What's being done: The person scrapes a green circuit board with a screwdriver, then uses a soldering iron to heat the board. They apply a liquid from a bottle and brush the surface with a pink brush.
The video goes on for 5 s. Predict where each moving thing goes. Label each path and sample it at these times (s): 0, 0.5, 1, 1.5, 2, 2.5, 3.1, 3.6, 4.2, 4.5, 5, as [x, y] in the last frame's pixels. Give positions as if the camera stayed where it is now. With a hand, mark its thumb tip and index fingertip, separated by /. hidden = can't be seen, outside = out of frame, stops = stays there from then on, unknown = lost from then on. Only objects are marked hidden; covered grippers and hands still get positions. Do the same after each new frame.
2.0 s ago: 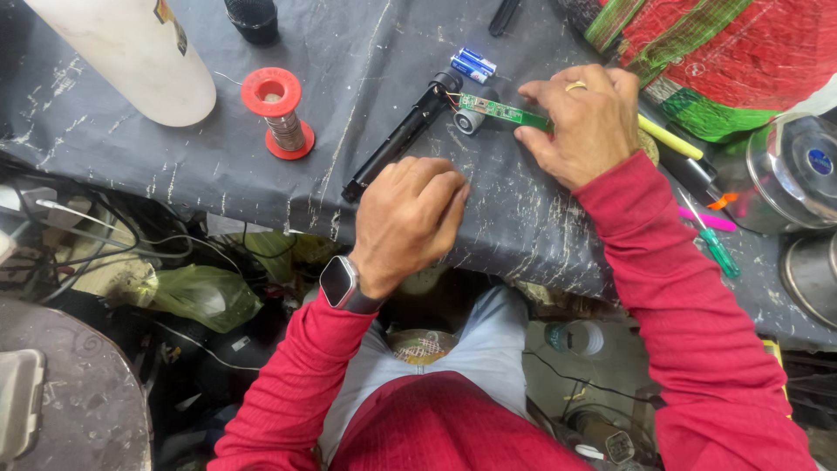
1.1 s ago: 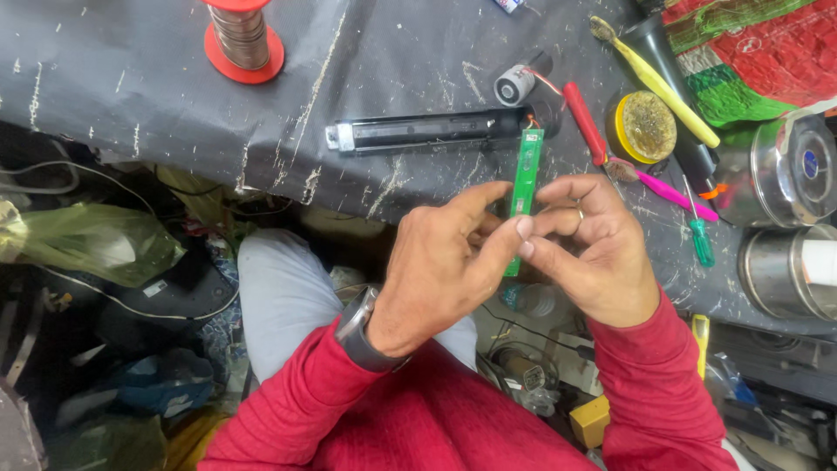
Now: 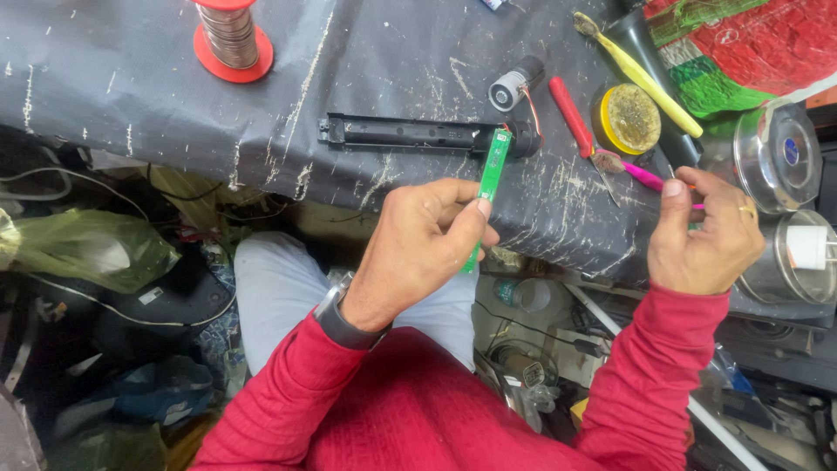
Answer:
green circuit board: [488, 194] [479, 209] [484, 205] [480, 204] [481, 205] [473, 195] [471, 193] stops
red-handled blade tool: [578, 128] [578, 128] [559, 101] [674, 184] [628, 279] [597, 198] [593, 207] [599, 201] [595, 202] [595, 204] [604, 207]
left hand: [485, 207]/[495, 200] [495, 208]/[486, 186] [491, 217]/[491, 189] [487, 215]/[486, 186] [486, 218]/[489, 185] [475, 211]/[484, 178] [471, 209]/[483, 178] [469, 208]/[478, 180] [471, 207]/[481, 181] [469, 206]/[480, 182] [463, 202]/[481, 180]
right hand: [674, 183]/[683, 177] [666, 200]/[675, 193] [562, 117]/[577, 84] [684, 195]/[705, 175] [600, 261]/[621, 245] [565, 197]/[585, 185] [559, 201]/[575, 188] [565, 198]/[583, 189] [564, 198]/[581, 188] [564, 197]/[581, 185] [573, 197]/[590, 189]

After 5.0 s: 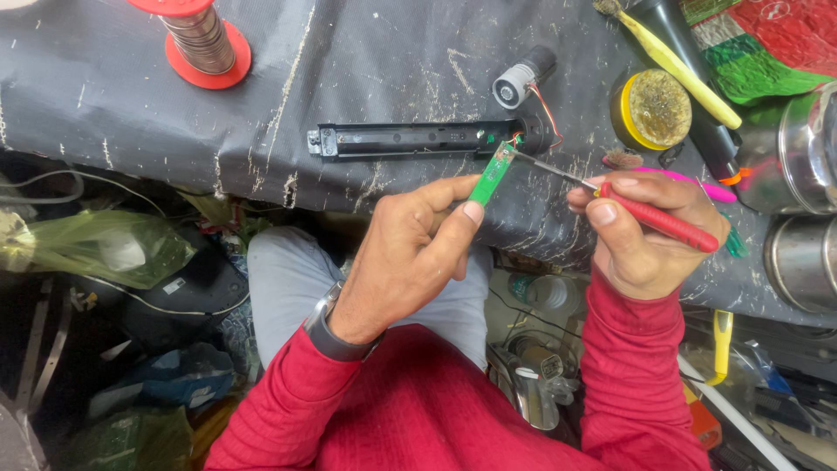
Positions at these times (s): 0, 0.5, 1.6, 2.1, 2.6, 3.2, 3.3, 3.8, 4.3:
red-handled blade tool: [636, 209] [619, 225] [604, 245] [595, 251] [588, 259] [592, 257] [595, 256] [599, 246] [592, 260]
right hand: [600, 199]/[621, 190] [584, 220]/[610, 207] [540, 210]/[560, 201] [535, 210]/[547, 202] [532, 211]/[545, 206] [535, 213]/[547, 208] [535, 213]/[546, 210] [536, 208]/[547, 205] [532, 218]/[546, 214]

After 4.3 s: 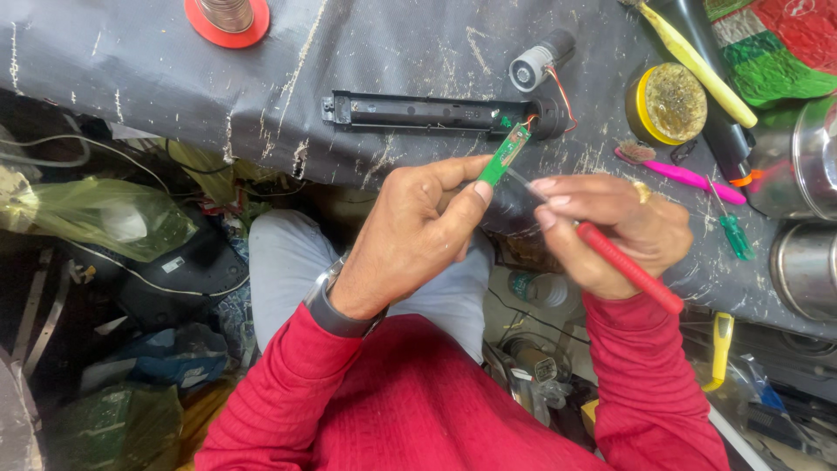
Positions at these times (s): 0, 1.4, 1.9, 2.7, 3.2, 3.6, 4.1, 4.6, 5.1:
green circuit board: [492, 174] [494, 179] [492, 178] [493, 177] [493, 179] [494, 179] [523, 191] [563, 171] [602, 154]
red-handled blade tool: [604, 247] [646, 220] [584, 254] [574, 250] [570, 259] [574, 250] [650, 265] [643, 278] [776, 168]
left hand: [486, 186]/[509, 158] [488, 196]/[507, 161] [486, 200]/[504, 153] [491, 198]/[502, 152] [491, 200]/[502, 155] [493, 201]/[504, 155] [513, 207]/[522, 159] [570, 206]/[553, 174] [560, 173]/[584, 109]
right hand: [544, 204]/[559, 200] [579, 177]/[592, 174] [532, 201]/[550, 197] [527, 202]/[545, 195] [523, 206]/[542, 202] [526, 202]/[545, 197] [612, 217]/[640, 196] [580, 239]/[628, 219] [683, 148]/[721, 125]

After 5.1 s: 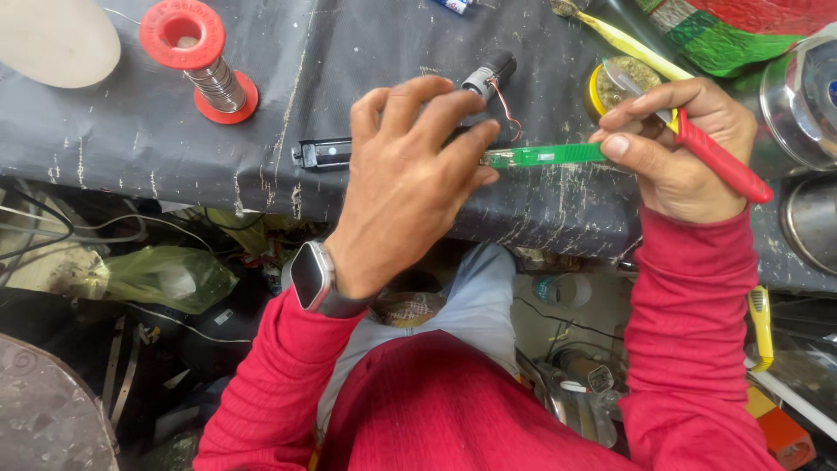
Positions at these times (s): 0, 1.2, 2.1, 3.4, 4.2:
green circuit board: [547, 156] [530, 95] [530, 100] stops
red-handled blade tool: [693, 139] [581, 213] [583, 206] [561, 220] [559, 222]
left hand: [495, 174]/[494, 120] [480, 153]/[469, 123] [475, 147]/[468, 119] stops
right hand: [612, 137]/[637, 112] [531, 182]/[537, 175] [531, 170]/[538, 166] [525, 181]/[531, 173] [521, 176]/[531, 166]

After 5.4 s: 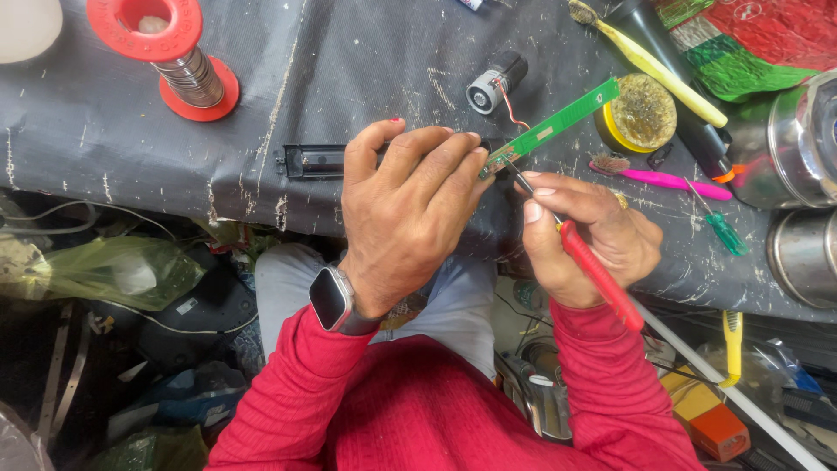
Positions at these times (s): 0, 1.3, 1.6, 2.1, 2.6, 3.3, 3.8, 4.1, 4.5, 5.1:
red-handled blade tool: [581, 253] [566, 265] [558, 268] [559, 267] [576, 260] [563, 261] [579, 258] [554, 271] [545, 275] [565, 267]
right hand: [533, 199]/[540, 194] [524, 203]/[535, 201] [518, 204]/[530, 201] [518, 205]/[532, 202] [525, 202]/[534, 197] [525, 202]/[537, 198] [537, 200]/[551, 193] [522, 205]/[533, 199] [515, 212]/[528, 209] [519, 207]/[531, 199]

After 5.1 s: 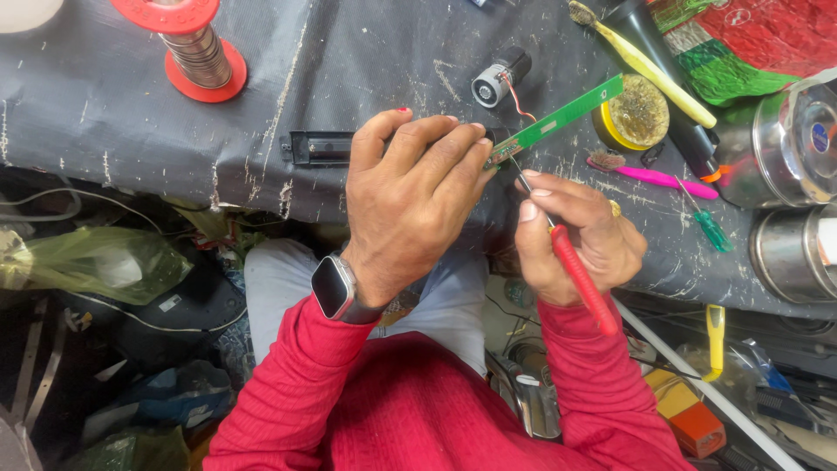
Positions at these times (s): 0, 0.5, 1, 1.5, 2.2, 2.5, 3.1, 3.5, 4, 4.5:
green circuit board: [553, 122] [557, 116] [559, 127] [530, 142] [531, 139] [529, 141] [529, 138] [565, 129] [564, 123] [575, 118]
red-handled blade tool: [570, 258] [603, 249] [670, 196] [685, 111] [672, 136] [670, 136] [675, 133] outside [759, 66] [773, 62]
left hand: [482, 171]/[484, 138] [485, 175]/[487, 140] [489, 173]/[487, 140] [483, 172]/[488, 141] [485, 170]/[487, 142] [485, 170]/[488, 142] [482, 173]/[487, 139] [497, 165]/[498, 139] [507, 171]/[503, 126] [509, 157]/[505, 127]
right hand: [525, 200]/[539, 192] [552, 198]/[566, 190] [597, 162]/[617, 143] [572, 146]/[588, 124] [563, 155]/[578, 135] [559, 155]/[578, 137] [562, 154]/[581, 132] [789, 94]/[801, 81] [670, 79]/[669, 75] [699, 71]/[691, 67]

